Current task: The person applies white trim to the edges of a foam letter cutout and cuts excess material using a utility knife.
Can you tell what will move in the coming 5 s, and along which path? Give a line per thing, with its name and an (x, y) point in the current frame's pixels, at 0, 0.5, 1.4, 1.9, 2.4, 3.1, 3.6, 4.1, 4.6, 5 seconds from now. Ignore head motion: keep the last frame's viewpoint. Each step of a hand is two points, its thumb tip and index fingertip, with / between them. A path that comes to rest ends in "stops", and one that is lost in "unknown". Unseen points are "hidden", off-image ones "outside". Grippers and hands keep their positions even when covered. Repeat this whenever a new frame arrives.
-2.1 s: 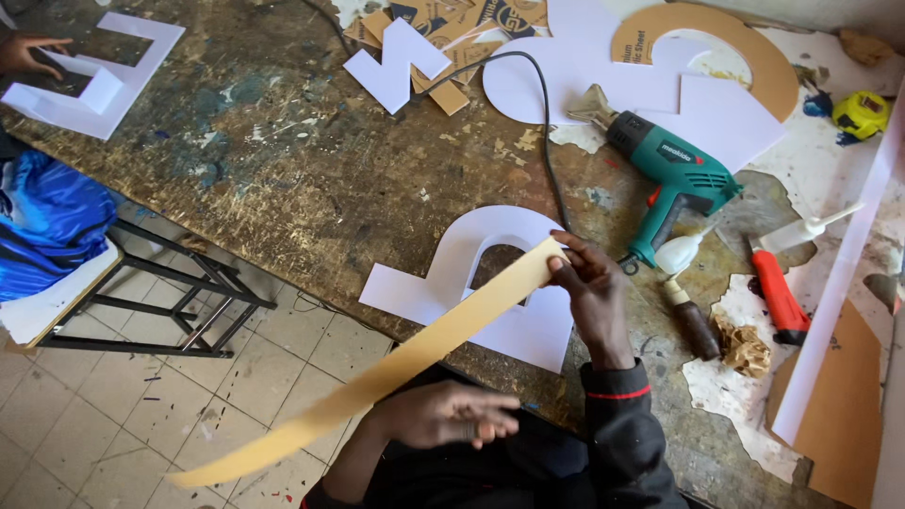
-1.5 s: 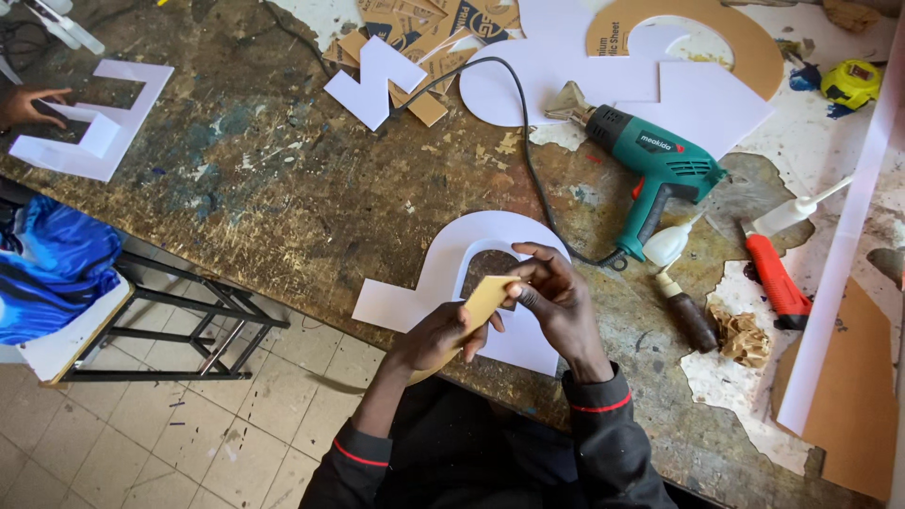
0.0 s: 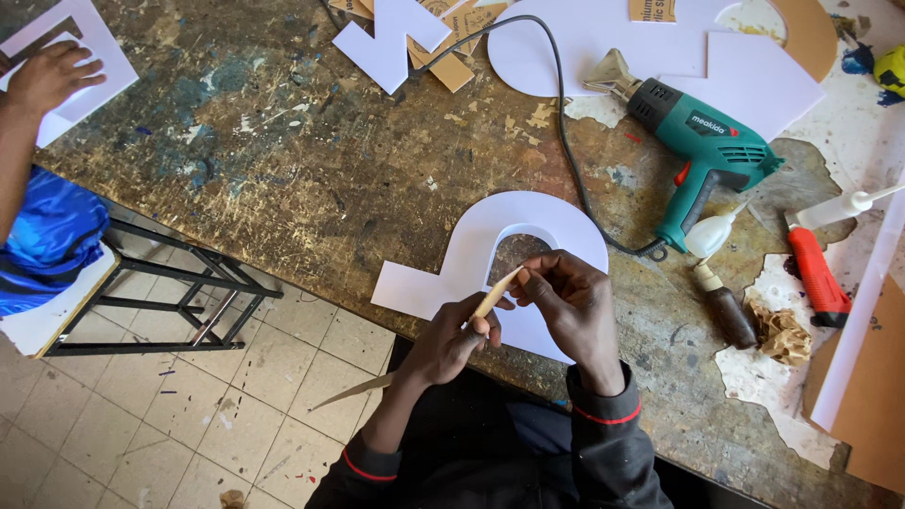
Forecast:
long white trim strip with brown backing: (431, 356) (465, 367) (463, 380) (417, 378) (409, 377) (458, 383) (496, 396) (475, 413) (456, 412) (437, 409)
left hand: (485, 317)/(513, 313) (526, 331)/(537, 325) (584, 388)/(568, 353) (505, 365)/(531, 337) (492, 363)/(539, 342) (543, 344)/(562, 366) (581, 355)/(590, 347) (603, 359)/(603, 352) (590, 353)/(596, 358) (573, 328)/(570, 366)
right hand: (522, 272)/(520, 273) (562, 298)/(553, 298) (623, 342)/(618, 340) (555, 321)/(558, 315) (554, 337)/(555, 337) (579, 324)/(587, 316) (637, 337)/(643, 331) (657, 349)/(649, 352) (631, 338)/(630, 349) (608, 321)/(608, 318)

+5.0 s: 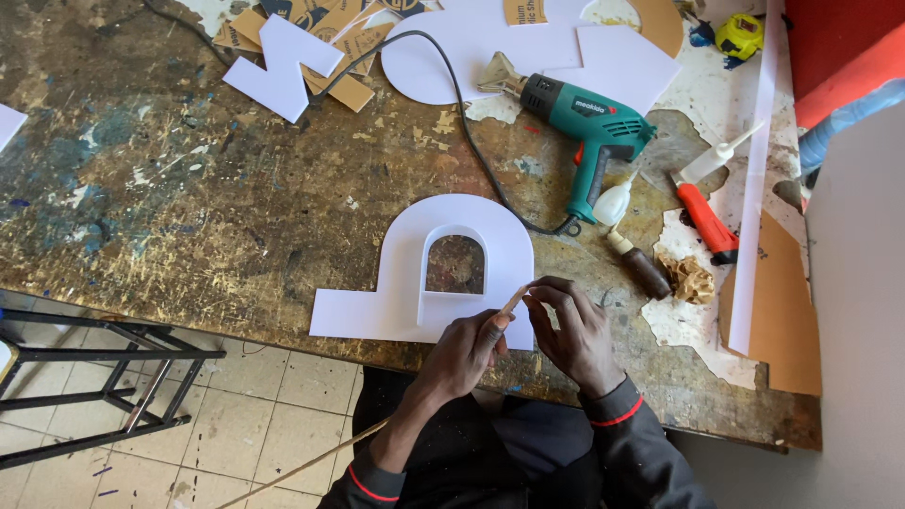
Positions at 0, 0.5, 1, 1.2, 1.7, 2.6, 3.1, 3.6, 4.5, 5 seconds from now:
long white trim strip with brown backing: (387, 421) (381, 420) (384, 408) (384, 403) (371, 408) (581, 357) (553, 325) (465, 259) (432, 232) (561, 247)
peeled brown backing paper: hidden hidden (473, 313) (480, 339) (478, 375) (551, 377) (588, 320) (504, 315) (502, 346) (497, 371)
left hand: (503, 310)/(510, 348) (495, 313)/(511, 333) (451, 291)/(471, 332) (446, 289)/(482, 306) (347, 236)/(407, 248) (514, 399)/(520, 398) (536, 344)/(558, 336) (456, 285)/(469, 254) (426, 271)/(444, 236) (488, 311)/(526, 289)
right hand: (533, 296)/(531, 294) (546, 293)/(519, 286) (514, 338)/(484, 330) (528, 367)/(512, 363) (580, 401)/(568, 401) (628, 341)/(618, 346) (564, 333)/(604, 297) (529, 336)/(521, 336) (511, 414)/(522, 349) (494, 347)/(491, 344)

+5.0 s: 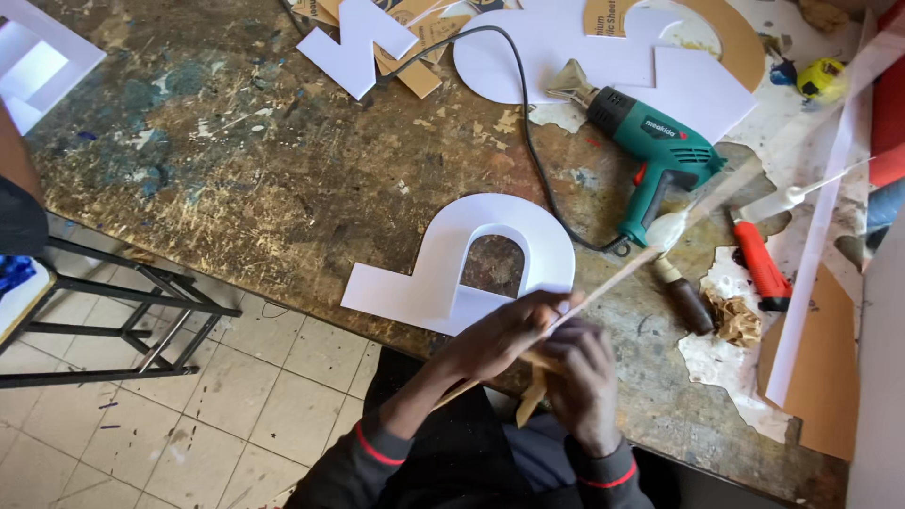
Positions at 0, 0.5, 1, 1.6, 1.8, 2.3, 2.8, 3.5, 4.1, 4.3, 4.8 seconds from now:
long white trim strip with brown backing: (629, 266) (629, 215) (541, 175) (556, 153) (491, 171) (495, 155) (547, 153) (510, 150) (535, 144) (545, 142) (491, 175)
peeled brown backing paper: (537, 379) (570, 300) (576, 356) (518, 369) (535, 370) (570, 392) (520, 397) (526, 407) (605, 406) (624, 430) (650, 435)
left hand: (545, 317)/(580, 302) (507, 346)/(529, 309) (501, 282)/(510, 238) (512, 263)/(509, 213) (484, 228)/(501, 199) (499, 206)/(504, 165) (502, 360)/(497, 299) (476, 256)/(491, 283) (527, 196)/(536, 208) (545, 205)/(549, 208) (542, 263)/(559, 283)
right hand: (537, 354)/(534, 351) (550, 320)/(562, 329) (595, 401)/(590, 392) (525, 325)/(512, 308) (570, 367)/(561, 354) (481, 350)/(489, 311) (517, 323)/(502, 304) (547, 376)/(525, 374) (533, 388)/(550, 333) (507, 338)/(504, 318) (574, 330)/(569, 332)

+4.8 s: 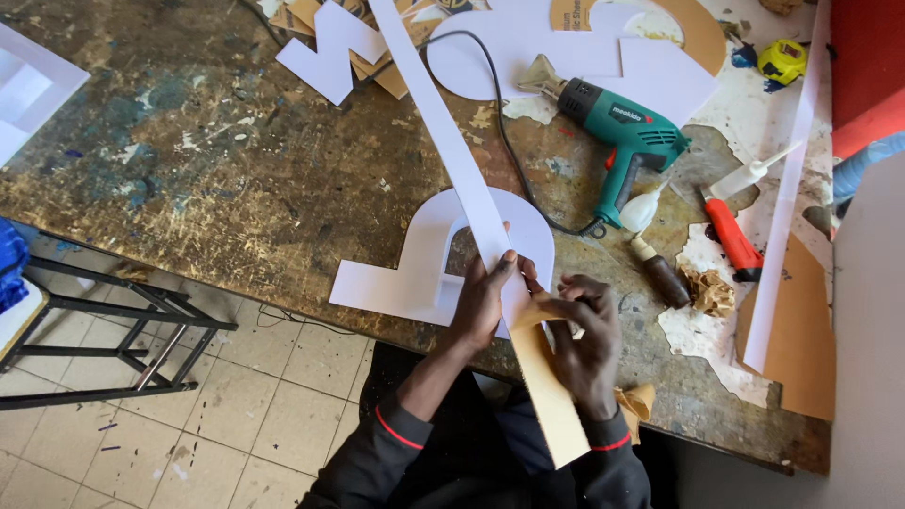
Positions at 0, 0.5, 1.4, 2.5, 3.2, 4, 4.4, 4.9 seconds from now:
long white trim strip with brown backing: (460, 163) (417, 159) (377, 166) (383, 171) (379, 181) (383, 164) (398, 153) (398, 137)
peeled brown backing paper: (622, 399) (676, 400) (640, 349) (713, 281) (692, 331) hidden hidden hidden
crumpled brown paper ball: (710, 291) (710, 291) (710, 291) (714, 276) (690, 319) outside outside outside
small brown bottle: (662, 274) (662, 274) (662, 274) (662, 274) (662, 274) (662, 274) (662, 274) (771, 305)
left hand: (513, 244)/(532, 263) (477, 231)/(464, 202) (467, 235)/(450, 207) (484, 251)/(462, 221) (483, 269)/(464, 239) (481, 246)/(459, 212) (503, 265)/(497, 236) (543, 287)/(550, 255)
right hand: (547, 305)/(542, 308) (778, 356)/(810, 354) (615, 366)/(656, 331) (693, 267)/(726, 250) (710, 311)/(751, 269) (587, 360)/(573, 291) (631, 311)/(644, 271) (757, 302)/(735, 302)

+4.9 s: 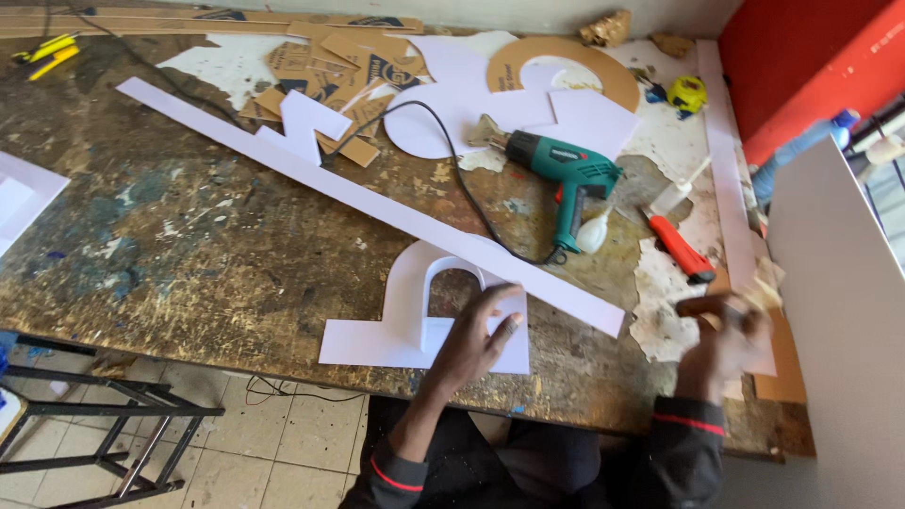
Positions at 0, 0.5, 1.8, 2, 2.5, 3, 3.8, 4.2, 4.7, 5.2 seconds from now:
long white trim strip with brown backing: (371, 202) (372, 207) (379, 193) (377, 194) (379, 196) (383, 193) (387, 193) (380, 193) (367, 193) (370, 193)
small brown bottle: (721, 303) (196, 192) hidden hidden hidden hidden hidden hidden hidden hidden
left hand: (518, 317)/(521, 286) (517, 319)/(530, 302) (587, 333)/(601, 343) (592, 330)/(594, 339) (593, 322)/(601, 319) (597, 308)/(608, 304) (597, 314)/(605, 307) (588, 315)/(590, 313) (586, 314)/(585, 315) (588, 315)/(607, 312)
right hand: (710, 302)/(691, 305) (567, 302)/(580, 266) (615, 316)/(602, 288) (607, 318)/(598, 291) (609, 322)/(599, 294) (601, 326)/(609, 287) (590, 330)/(627, 289) (597, 327)/(598, 293) (601, 318)/(588, 305) (604, 320)/(595, 307)

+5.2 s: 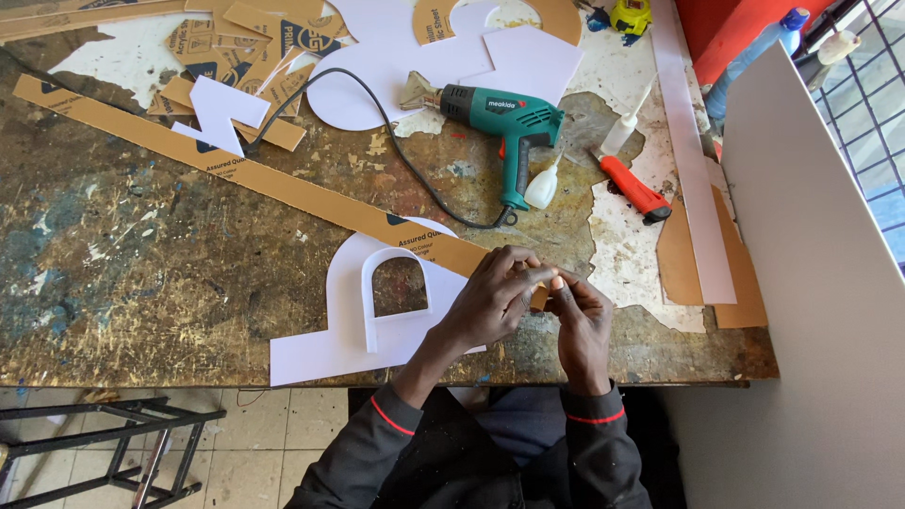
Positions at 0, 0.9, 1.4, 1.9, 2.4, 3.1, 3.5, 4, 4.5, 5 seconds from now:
long white trim strip with brown backing: (283, 187) (279, 182) (253, 182) (257, 183) (241, 183) (259, 183) (271, 186) (282, 178) (263, 187) (268, 185)
red utility knife: (633, 188) (633, 188) (626, 181) (578, 252) (574, 245) (583, 290) (595, 308) (601, 279) (517, 258) (545, 237)
left hand: (533, 281)/(552, 276) (495, 300)/(495, 299) (490, 266)/(497, 260) (489, 258)/(493, 251) (483, 255)/(490, 271) (493, 250)/(499, 261) (495, 245)/(500, 262) (506, 253)/(508, 265) (498, 252)/(502, 253) (465, 236)/(474, 225)
right hand: (557, 280)/(548, 267) (569, 269)/(565, 258) (625, 201)/(639, 175) (606, 279)/(584, 243) (601, 283)/(586, 245) (604, 316)/(576, 287) (589, 327)/(593, 277) (585, 303)/(591, 274) (514, 278)/(522, 260) (530, 265)/(542, 244)

